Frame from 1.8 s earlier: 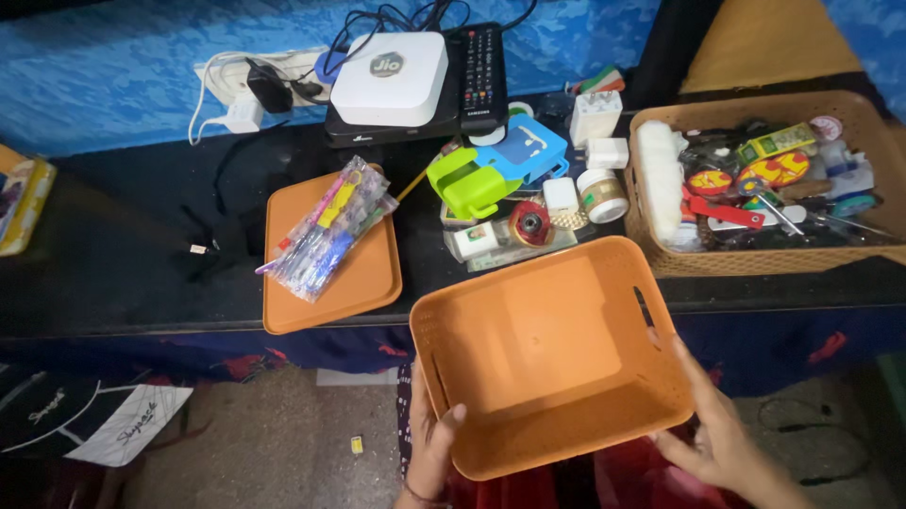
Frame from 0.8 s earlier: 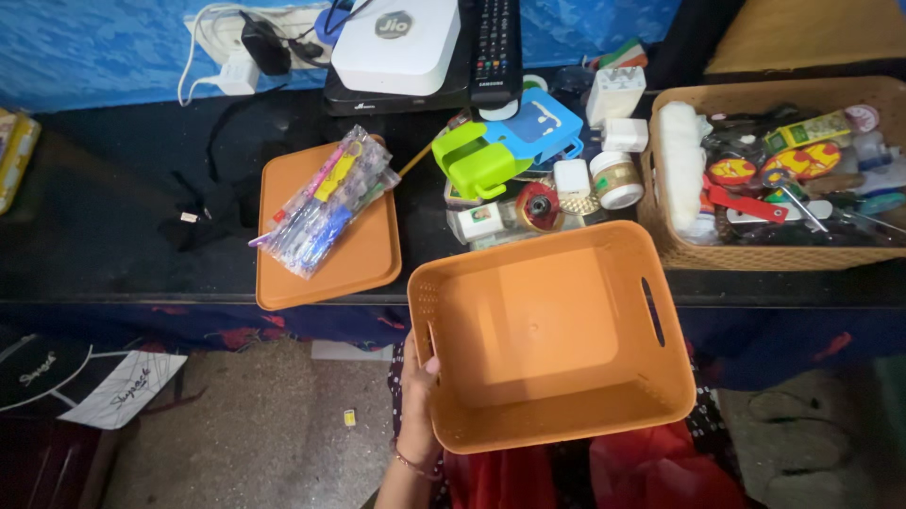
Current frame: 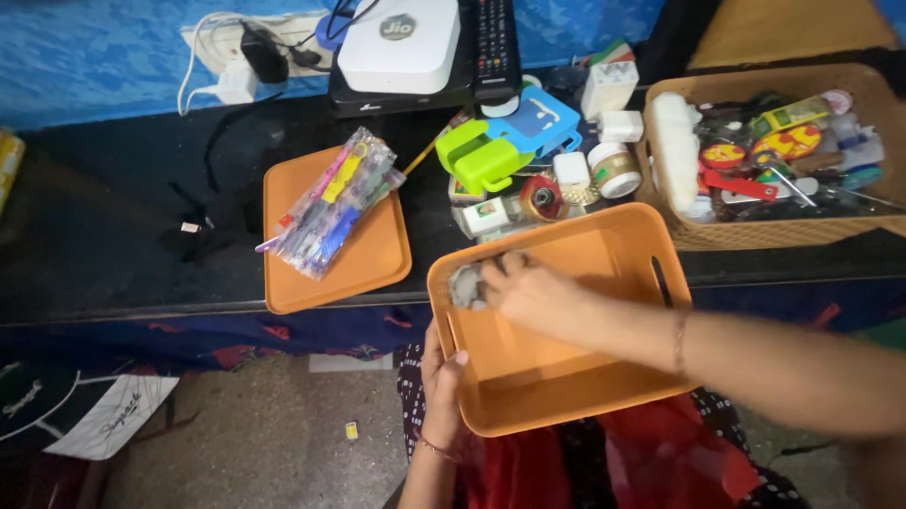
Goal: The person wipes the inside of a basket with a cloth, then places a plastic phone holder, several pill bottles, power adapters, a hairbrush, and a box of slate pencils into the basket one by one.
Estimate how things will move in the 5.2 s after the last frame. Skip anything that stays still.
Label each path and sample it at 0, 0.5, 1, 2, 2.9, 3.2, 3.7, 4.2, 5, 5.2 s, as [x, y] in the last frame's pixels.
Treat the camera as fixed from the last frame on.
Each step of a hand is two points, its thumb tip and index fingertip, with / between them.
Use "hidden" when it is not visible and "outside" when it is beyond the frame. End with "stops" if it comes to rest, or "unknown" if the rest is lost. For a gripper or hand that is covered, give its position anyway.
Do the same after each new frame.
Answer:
orange plastic basket: [562, 320] [569, 333] [540, 325] [548, 356] [526, 333] [532, 327] [529, 321] [525, 312] [545, 293] [544, 291]
grey cloth: [474, 284] [506, 379] [485, 353] hidden [779, 311] [774, 279] hidden hidden [717, 330] [701, 343]
left hand: [461, 354]/[454, 308] [468, 357]/[456, 314] [438, 356]/[434, 313] [488, 435]/[453, 365] [422, 354]/[415, 313] [420, 339]/[423, 307] [412, 335]/[422, 301] [408, 323]/[414, 299] [424, 300]/[426, 276] [428, 319]/[407, 272]
right hand: [509, 302]/[491, 287] [555, 392]/[544, 400] [535, 369]/[503, 360] [539, 378]/[511, 350] [790, 344]/[789, 341] [783, 291]/[795, 232] [748, 195]/[746, 177] [725, 194]/[713, 154] [679, 365]/[678, 271] [657, 367]/[648, 296]

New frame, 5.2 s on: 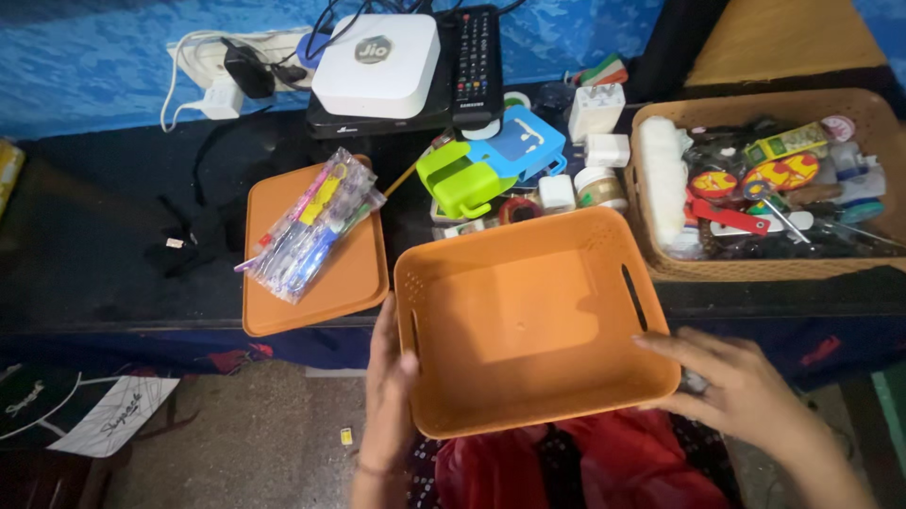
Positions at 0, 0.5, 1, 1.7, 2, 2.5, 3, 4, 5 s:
orange plastic basket: [532, 322] [516, 324] [513, 324] [516, 327] [541, 333] [546, 343] [546, 346] [542, 341] [559, 344]
grey cloth: [694, 380] [746, 308] [766, 298] [841, 296] [591, 228] hidden hidden [658, 238] [605, 291]
brown woven basket full of items: [772, 184] [772, 184] [778, 185] [775, 183] [677, 201] stops
green plastic phone holder: [462, 181] [462, 181] [462, 181] [462, 181] [462, 181] [445, 173] [470, 137] [609, 311] [537, 327]
left hand: [410, 352]/[393, 300] [450, 423]/[431, 396] [444, 418]/[420, 399] [451, 429]/[425, 400] [476, 434]/[449, 406] [480, 444]/[446, 418] [483, 446]/[439, 428] [480, 441]/[443, 411] [489, 441]/[455, 412]
right hand: [648, 404]/[639, 329] [751, 317]/[759, 278] [752, 279]/[769, 242] [785, 275]/[790, 255] [602, 252]/[590, 223] [478, 191]/[464, 175] [522, 95]/[513, 80] [658, 292]/[648, 281] [617, 349]/[564, 319]

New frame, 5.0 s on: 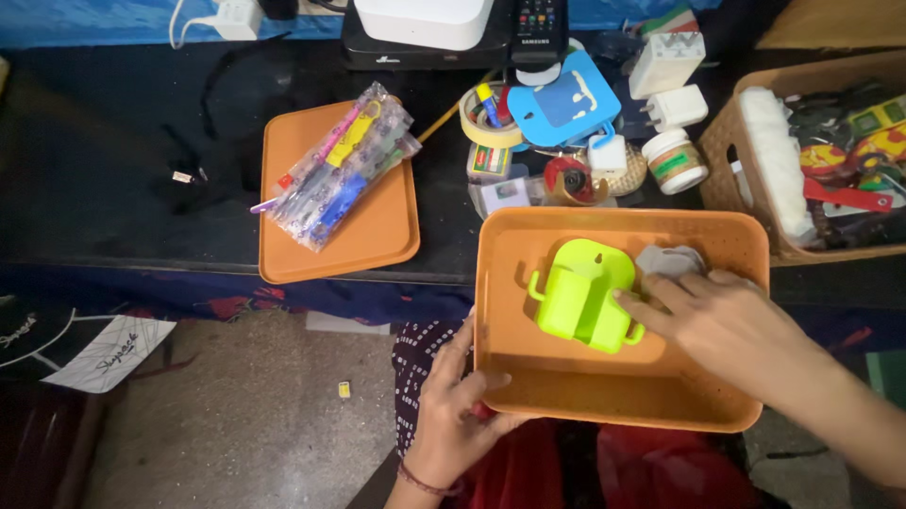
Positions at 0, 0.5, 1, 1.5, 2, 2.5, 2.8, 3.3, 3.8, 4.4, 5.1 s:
orange plastic basket: [617, 317] [626, 322] [633, 328] [641, 329] [646, 329] [643, 345] [633, 358] [620, 372] [617, 376] [615, 372] [619, 369]
grey cloth: [671, 263] [667, 270] [659, 285] [651, 299] [644, 313] hidden hidden hidden [698, 246] [711, 175] [726, 89]
green plastic phone holder: [586, 296] [588, 328] [589, 332] [587, 326] [575, 341] [585, 348] [581, 357] [571, 367] [573, 369] [569, 366] [573, 360]
blue plastic phone holder: [563, 102] [563, 102] [563, 102] [563, 102] [563, 102] [563, 102] [563, 102] [563, 102] [563, 102] [560, 91] [623, 138]
left hand: [534, 411]/[499, 379] [535, 412]/[498, 393] [539, 409]/[500, 392] [535, 400]/[501, 387] [527, 390]/[500, 384] [531, 416]/[503, 397] [529, 438]/[499, 412] [521, 446]/[484, 420] [520, 448]/[485, 420] [515, 444]/[483, 416] [518, 440]/[484, 411]
right hand: [678, 326]/[620, 290] [679, 328]/[633, 288] [666, 330]/[597, 305] [646, 326]/[634, 291] [657, 370]/[630, 351] [645, 372]/[631, 353] [634, 381]/[629, 358] [620, 392]/[621, 372] [713, 260]/[701, 233] [595, 110]/[591, 96] [689, 159]/[672, 133]

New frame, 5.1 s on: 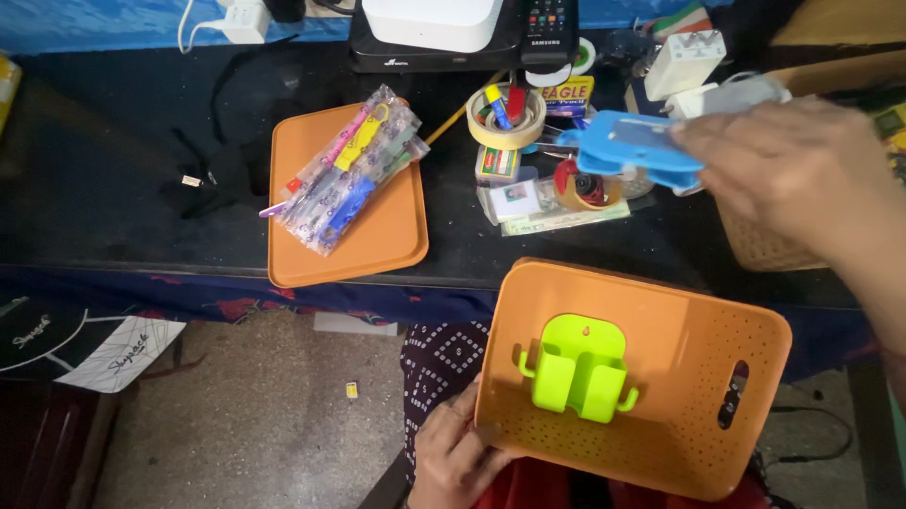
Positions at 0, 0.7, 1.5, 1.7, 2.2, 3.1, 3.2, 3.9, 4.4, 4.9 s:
orange plastic basket: [627, 379] [635, 383] [633, 378] [633, 384] [634, 386] [568, 402] [570, 404] [554, 374] [543, 284] [544, 261]
grey cloth: [743, 96] [823, 181] [752, 186] [744, 181] hidden hidden hidden [592, 179] [751, 315] [670, 344]
green plastic phone holder: [579, 368] [586, 371] [584, 368] [584, 373] [581, 379] [529, 413] [529, 414] [521, 400] [514, 308] [511, 292]
blue plastic phone holder: [637, 147] [788, 84] [671, 158] [658, 158] [710, 202] stops
translucent plastic strip: hidden hidden hidden hidden hidden hidden hidden [521, 110] [756, 235] [658, 284]
left hand: [523, 449]/[489, 419] [528, 451]/[491, 432] [528, 447]/[491, 425] [526, 451]/[491, 426] [524, 456]/[492, 431] [486, 480]/[449, 456] [483, 482]/[444, 464] [471, 461]/[424, 446] [450, 357]/[414, 336] [448, 338]/[412, 273]
right hand: [703, 168]/[686, 141] [833, 87]/[841, 61] [724, 145]/[741, 141] [692, 135]/[714, 113] [671, 96]/[668, 65] [541, 210]/[526, 188] [529, 210]/[530, 201] [547, 116]/[553, 105] [782, 259]/[784, 253] [684, 300]/[684, 289]

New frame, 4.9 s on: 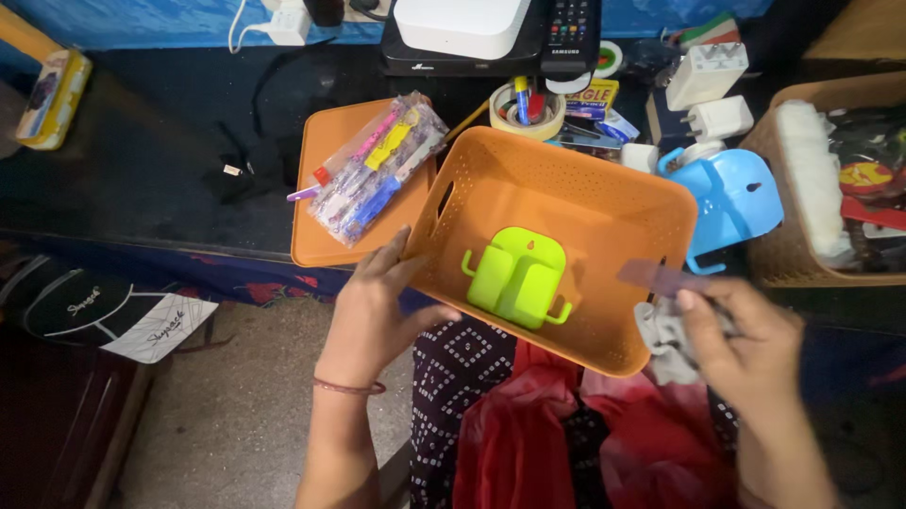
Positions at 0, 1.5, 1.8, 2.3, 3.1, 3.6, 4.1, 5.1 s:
grey cloth: [671, 336] [592, 274] [588, 273] [588, 269] hidden hidden [570, 218] [582, 218]
green plastic phone holder: [517, 277] [544, 238] [543, 236] [539, 225] [511, 170] [514, 169] [514, 174] [515, 181]
translucent plastic strip: [662, 277] [547, 223] hidden hidden hidden hidden hidden hidden
left hand: [454, 318]/[423, 254] [501, 246]/[509, 236] [505, 249]/[510, 236] [499, 235]/[497, 224] [468, 187]/[445, 138] [469, 190]/[444, 137] [463, 187]/[444, 137] [448, 187]/[443, 138]
right hand: [687, 294]/[687, 283] [583, 237]/[586, 232] [572, 242]/[580, 217] [554, 259]/[564, 188] [530, 191]/[534, 113] [538, 196]/[549, 114] [543, 171]/[547, 144] [563, 169]/[567, 164]

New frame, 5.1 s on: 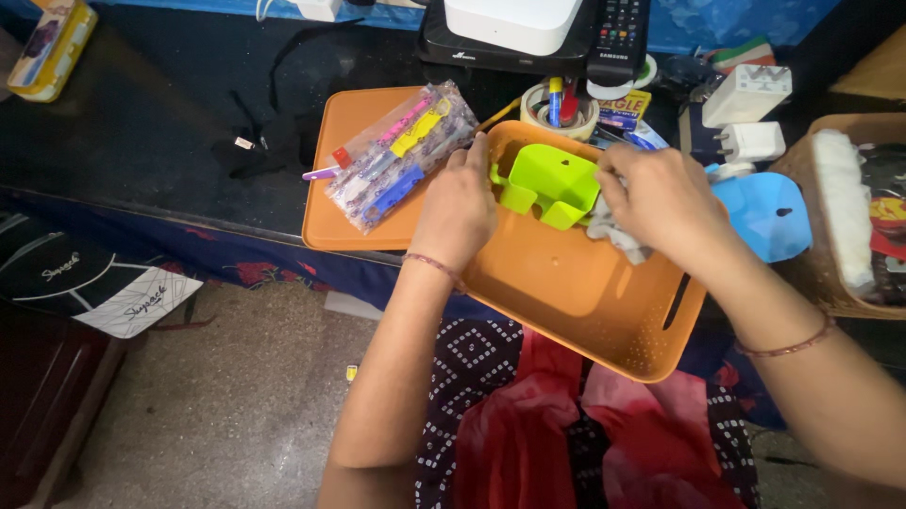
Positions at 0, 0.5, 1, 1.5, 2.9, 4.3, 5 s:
grey cloth: [616, 229] [611, 230] [613, 229] [598, 227] hidden [737, 329] [719, 320]
green plastic phone holder: [551, 185] [551, 187] [552, 189] [532, 218] [519, 232] [528, 228] [521, 237]
left hand: [480, 185]/[480, 134] [481, 186]/[478, 132] [475, 180]/[482, 133] [476, 181]/[489, 130] [474, 179]/[486, 127] [494, 173]/[485, 125] [476, 189]/[483, 132]
right hand: [602, 178]/[606, 173] [599, 177]/[603, 173] [602, 176]/[606, 172] [569, 175]/[561, 168] [568, 249]/[569, 242] [739, 283]/[782, 235] [739, 266]/[750, 235]

